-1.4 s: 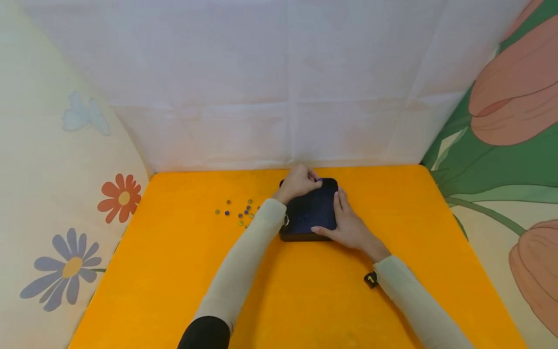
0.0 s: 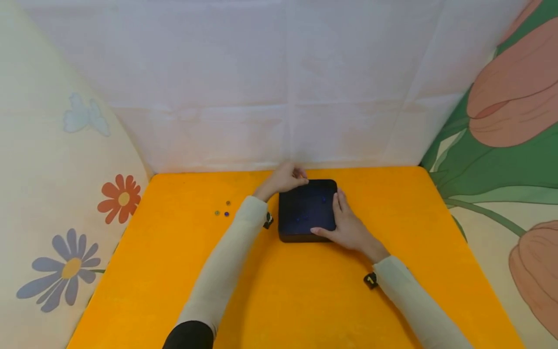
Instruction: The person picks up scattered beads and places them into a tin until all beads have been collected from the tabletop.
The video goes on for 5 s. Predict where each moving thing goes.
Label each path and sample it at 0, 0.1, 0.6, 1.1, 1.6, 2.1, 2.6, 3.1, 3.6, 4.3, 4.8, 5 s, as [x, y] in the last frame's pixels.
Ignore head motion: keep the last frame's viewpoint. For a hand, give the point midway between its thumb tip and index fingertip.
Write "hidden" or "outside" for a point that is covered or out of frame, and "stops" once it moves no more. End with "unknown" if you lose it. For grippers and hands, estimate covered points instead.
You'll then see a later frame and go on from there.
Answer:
left hand: [297, 181] [294, 181] [273, 184] [249, 200] [236, 215] [233, 223] stops

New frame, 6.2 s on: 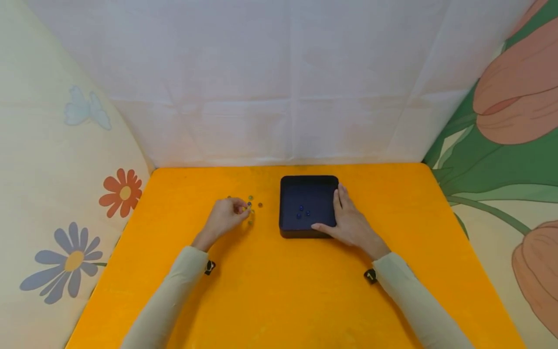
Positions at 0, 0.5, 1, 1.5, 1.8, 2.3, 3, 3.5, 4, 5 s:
yellow-green glass bead: [249, 210] [262, 202] [276, 196] [288, 188] [293, 188] [298, 185] [310, 182] [316, 182] [322, 182] [318, 210]
left hand: [240, 211] [253, 202] [267, 196] [277, 191] [282, 189] [289, 186] [300, 184] [307, 183] [313, 181] [314, 180]

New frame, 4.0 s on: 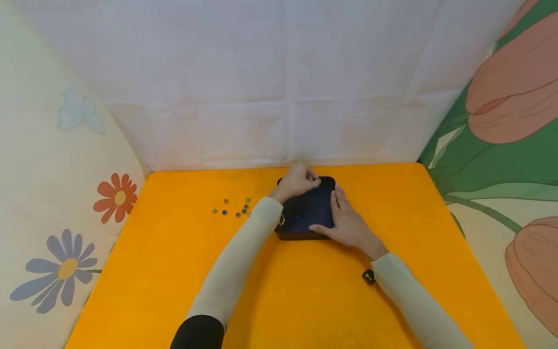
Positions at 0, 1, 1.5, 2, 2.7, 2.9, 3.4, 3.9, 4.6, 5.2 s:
yellow-green glass bead: [319, 181] [305, 208] stops
left hand: [310, 182] [311, 181] [309, 182] [291, 185] [259, 190] [247, 193] [218, 198] [206, 207] [207, 213] [206, 212]

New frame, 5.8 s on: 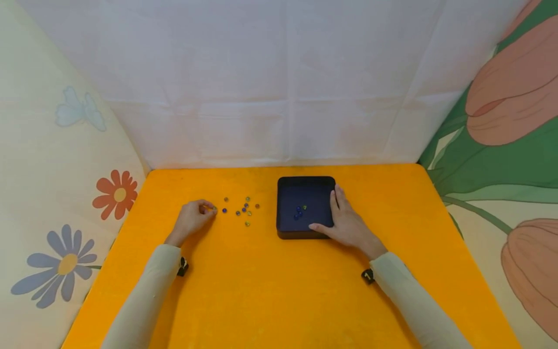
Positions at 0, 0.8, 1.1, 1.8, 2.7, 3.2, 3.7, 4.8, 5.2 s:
greenish clear glass bead: [215, 209] [216, 207] [218, 205] [229, 198] [247, 192] [251, 190] [260, 188] [292, 182] [301, 181]
left hand: [205, 210] [206, 208] [208, 205] [219, 199] [238, 192] [241, 190] [251, 187] [283, 183] [292, 182]

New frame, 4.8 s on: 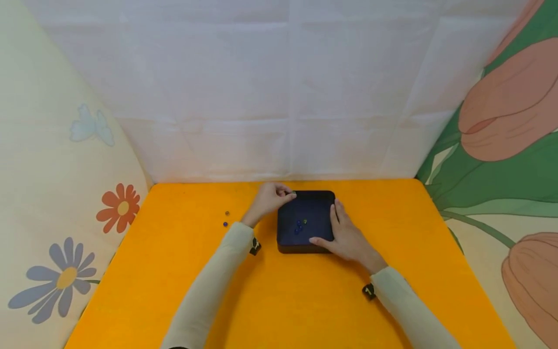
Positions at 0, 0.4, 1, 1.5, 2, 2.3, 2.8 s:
greenish clear glass bead: [294, 194] [303, 193] [312, 191] [317, 191] [320, 194] [320, 196] [320, 211]
left hand: [285, 195] [294, 194] [304, 193] [309, 191] [312, 196] [312, 198] [310, 194]

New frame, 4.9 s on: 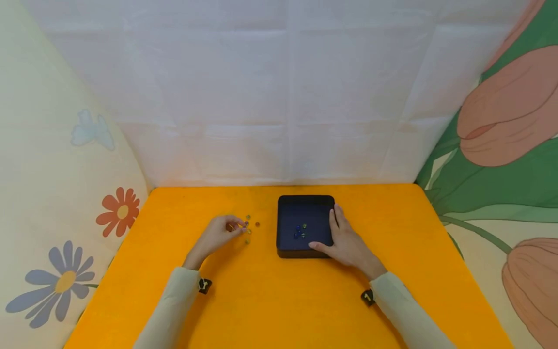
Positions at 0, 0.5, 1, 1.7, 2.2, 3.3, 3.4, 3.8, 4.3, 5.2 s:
pale green glass bead: [247, 241] [247, 241] [247, 241] [247, 242] [247, 242] [248, 242] [248, 242] [249, 241] [250, 236] [258, 227]
left hand: [236, 229] [237, 236] [239, 243] [239, 244] [238, 243] [238, 244] [238, 244] [239, 243] [240, 237] [249, 226]

